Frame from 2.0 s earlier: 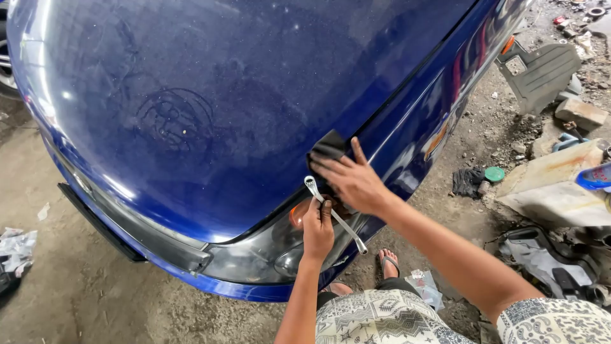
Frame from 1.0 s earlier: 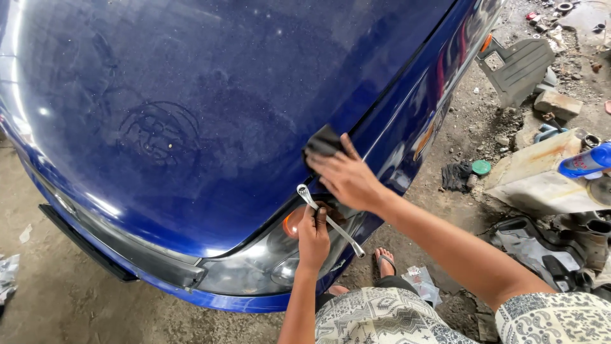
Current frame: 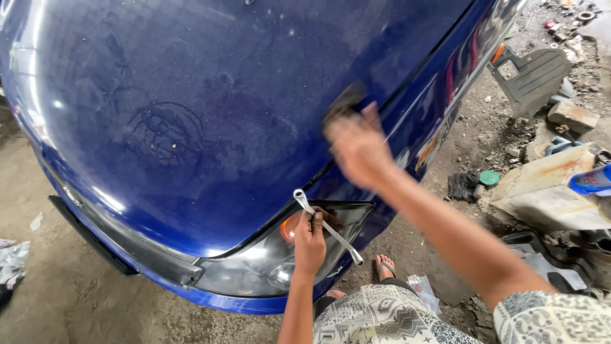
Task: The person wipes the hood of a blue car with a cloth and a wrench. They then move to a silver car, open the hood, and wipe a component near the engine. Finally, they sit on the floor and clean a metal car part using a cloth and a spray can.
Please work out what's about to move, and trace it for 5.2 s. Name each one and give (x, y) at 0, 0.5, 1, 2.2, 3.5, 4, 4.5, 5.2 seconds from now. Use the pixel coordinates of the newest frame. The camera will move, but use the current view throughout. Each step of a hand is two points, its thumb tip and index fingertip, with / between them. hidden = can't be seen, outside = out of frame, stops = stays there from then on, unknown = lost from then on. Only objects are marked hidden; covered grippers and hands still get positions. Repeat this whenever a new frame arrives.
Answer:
black cloth: (344, 105) (407, 56) (440, 35) outside (361, 105) (350, 123) (351, 237) (306, 176)
silver ring wrench: (327, 226) (333, 228) (339, 223) (395, 176) (394, 178) (387, 213) (368, 262) (357, 195)
left hand: (322, 212)/(329, 215) (324, 212)/(333, 216) (323, 208)/(336, 210) (383, 160)/(392, 165) (383, 163)/(394, 166) (365, 204)/(376, 202) (348, 252)/(358, 247) (324, 196)/(315, 176)
right hand: (332, 143)/(329, 127) (392, 87)/(387, 68) (420, 59)/(418, 41) (466, 21)/outside (364, 143)/(353, 125) (348, 160)/(339, 142) (351, 233)/(341, 226) (369, 212)/(358, 215)

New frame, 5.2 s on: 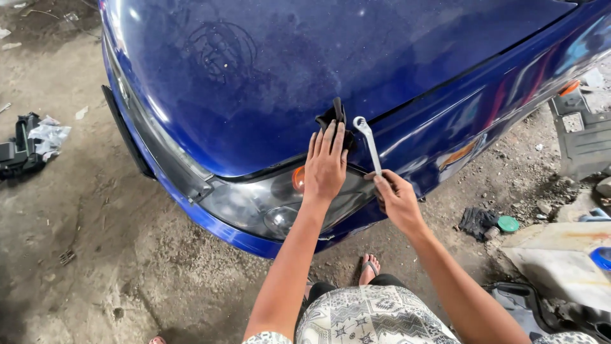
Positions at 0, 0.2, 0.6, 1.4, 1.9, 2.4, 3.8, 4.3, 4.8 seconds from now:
black cloth: (334, 121) (299, 130) (297, 129) (323, 123) (273, 138) (305, 129) (346, 126) (350, 122) (350, 123)
silver ring wrench: (374, 158) (384, 132) (380, 124) (384, 123) (369, 124) (367, 125) (365, 122) (367, 121) (364, 125)
left hand: (344, 147)/(343, 124) (315, 155)/(311, 133) (305, 158)/(300, 133) (330, 149)/(331, 127) (281, 164)/(277, 142) (308, 163)/(304, 131) (343, 163)/(347, 126) (347, 151)/(350, 120) (345, 161)/(351, 123)
right hand: (379, 176)/(368, 177) (385, 152)/(376, 146) (381, 128)/(374, 134) (380, 120)/(374, 124) (360, 127)/(361, 124) (359, 133)/(359, 116) (361, 123)/(355, 115) (362, 121)/(356, 115) (356, 128)/(354, 108)

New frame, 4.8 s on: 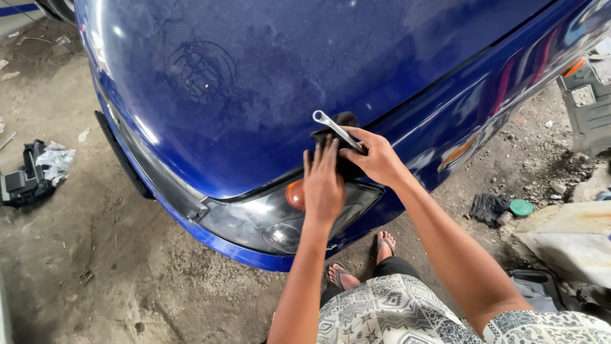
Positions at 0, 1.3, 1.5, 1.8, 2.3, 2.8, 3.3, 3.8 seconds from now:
black cloth: (337, 140) (278, 151) (339, 149) (319, 161) (314, 158) (321, 152) (318, 158) (324, 152)
left hand: (335, 178)/(337, 140) (282, 192)/(276, 155) (335, 184)/(335, 145) (309, 191)/(309, 155) (311, 191)/(300, 157) (322, 189)/(312, 151) (322, 195)/(312, 159) (332, 184)/(318, 148)
right hand: (342, 146)/(338, 124) (340, 152)/(338, 127) (332, 159)/(330, 132) (333, 158)/(333, 141) (337, 157)/(337, 133) (333, 155)/(331, 129) stops

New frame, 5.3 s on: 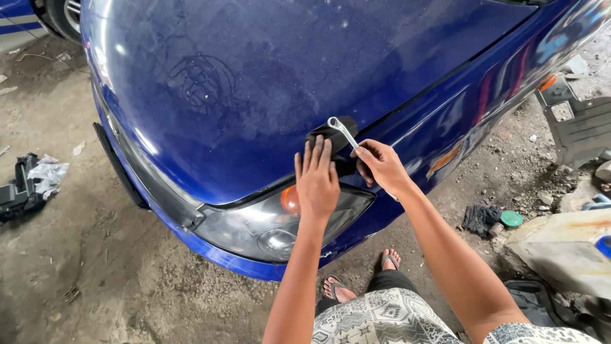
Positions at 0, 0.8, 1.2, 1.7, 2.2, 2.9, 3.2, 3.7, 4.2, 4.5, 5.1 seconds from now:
black cloth: (334, 140) (352, 139) (332, 177) (169, 314) outside outside outside outside outside outside outside
silver ring wrench: (362, 157) (396, 158) (358, 169) (199, 293) outside outside outside outside outside outside outside
left hand: (333, 165)/(329, 141) (341, 156)/(344, 137) (317, 179)/(317, 162) (154, 324)/(149, 308) outside outside outside outside outside outside outside
right hand: (357, 148)/(352, 158) (392, 151)/(387, 162) (361, 170)/(359, 182) (194, 292)/(198, 303) outside outside outside outside outside outside outside

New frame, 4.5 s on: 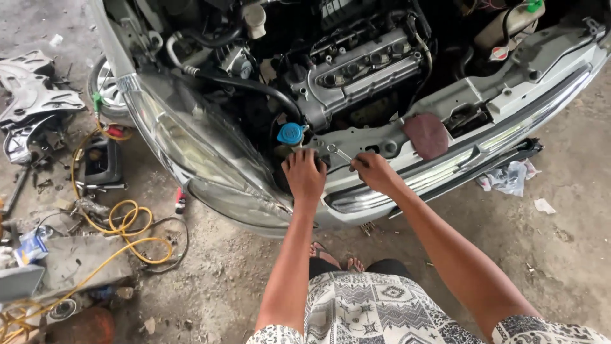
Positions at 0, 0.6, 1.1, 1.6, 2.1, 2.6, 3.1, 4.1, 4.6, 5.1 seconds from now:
black cloth: (320, 161) (321, 159) (322, 158) (322, 160) (323, 158) (326, 160) (324, 160) (322, 142) stops
silver ring wrench: (354, 163) (346, 149) (345, 152) (341, 155) (341, 157) (340, 159) (339, 158) (348, 137) (345, 151) (347, 140)
right hand: (354, 160)/(352, 170) (345, 146)/(346, 158) (344, 149)/(346, 164) (339, 153)/(340, 165) (339, 154)/(340, 166) (338, 158)/(342, 168) (338, 158)/(342, 168) (347, 134)/(345, 140) (344, 145)/(342, 157) (345, 136)/(347, 147)

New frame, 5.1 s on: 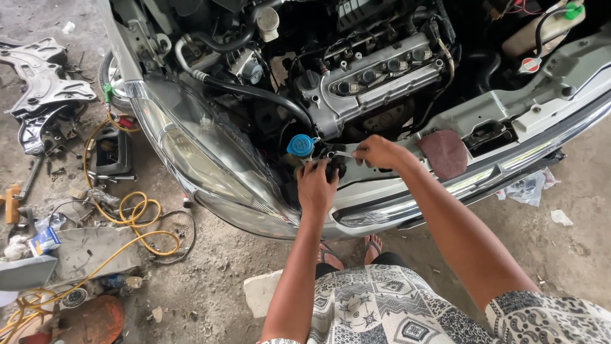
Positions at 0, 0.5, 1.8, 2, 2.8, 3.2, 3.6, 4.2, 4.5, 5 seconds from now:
silver ring wrench: (357, 155) (356, 160) (354, 167) (354, 163) (351, 170) (350, 173) (352, 167) stops
right hand: (355, 151)/(357, 162) (355, 157)/(356, 169) (353, 167)/(356, 180) (351, 164)/(356, 177) (351, 170)/(353, 181) (348, 172)/(351, 185) (350, 167)/(354, 179) (351, 168)/(355, 182) (350, 165)/(356, 181) (351, 160)/(357, 175)

